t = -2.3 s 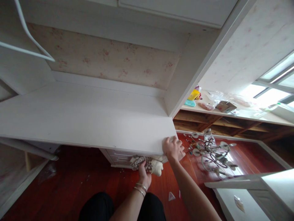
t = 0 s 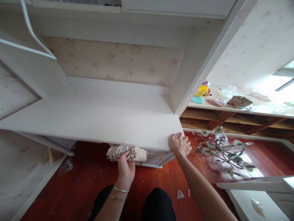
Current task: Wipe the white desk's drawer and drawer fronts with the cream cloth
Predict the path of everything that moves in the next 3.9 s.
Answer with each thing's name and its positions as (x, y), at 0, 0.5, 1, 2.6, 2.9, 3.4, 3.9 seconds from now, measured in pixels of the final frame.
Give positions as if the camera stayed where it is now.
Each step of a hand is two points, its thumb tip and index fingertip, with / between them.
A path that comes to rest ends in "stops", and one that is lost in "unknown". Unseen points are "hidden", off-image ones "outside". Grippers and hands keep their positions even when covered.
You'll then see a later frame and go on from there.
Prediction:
cream patterned cloth: (127, 153) (163, 158) (143, 160) (143, 160) (125, 156) (109, 159) (117, 115)
left hand: (129, 151)/(126, 147) (164, 156)/(164, 154) (139, 155)/(138, 152) (142, 157)/(141, 154) (126, 154)/(124, 151) (110, 156)/(108, 151) (125, 131)/(125, 122)

